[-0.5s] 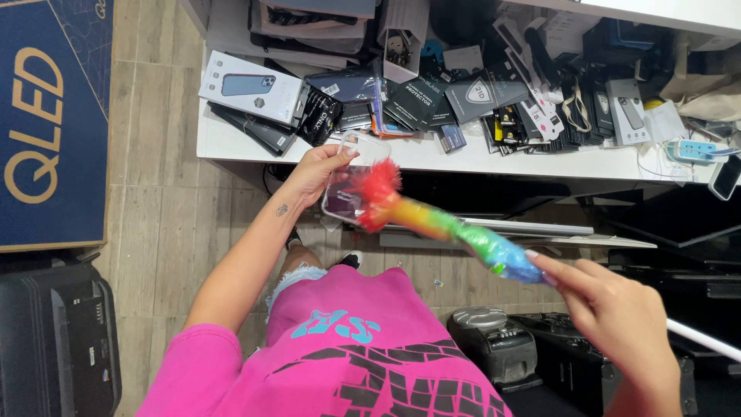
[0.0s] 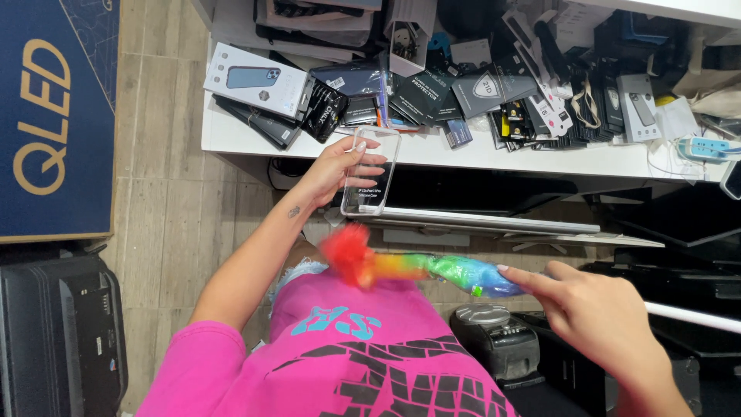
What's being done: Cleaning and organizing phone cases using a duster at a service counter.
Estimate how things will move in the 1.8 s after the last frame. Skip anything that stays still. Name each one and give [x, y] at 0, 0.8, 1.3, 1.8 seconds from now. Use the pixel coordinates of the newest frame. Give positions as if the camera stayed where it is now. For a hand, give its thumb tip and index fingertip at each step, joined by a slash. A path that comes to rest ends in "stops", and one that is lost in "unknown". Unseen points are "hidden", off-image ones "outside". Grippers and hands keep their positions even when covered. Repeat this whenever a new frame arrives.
clear phone case: [370, 173] [349, 154] [315, 219] [261, 195]
rainbow duster with white handle: [446, 269] [485, 229] [470, 119] [415, 75]
left hand: [365, 149]/[375, 146] [328, 125]/[342, 119] [315, 193]/[347, 191] [239, 168]/[304, 164]
right hand: [553, 288]/[515, 255] [563, 266]/[545, 244] [491, 169]/[500, 152] [461, 89]/[458, 76]

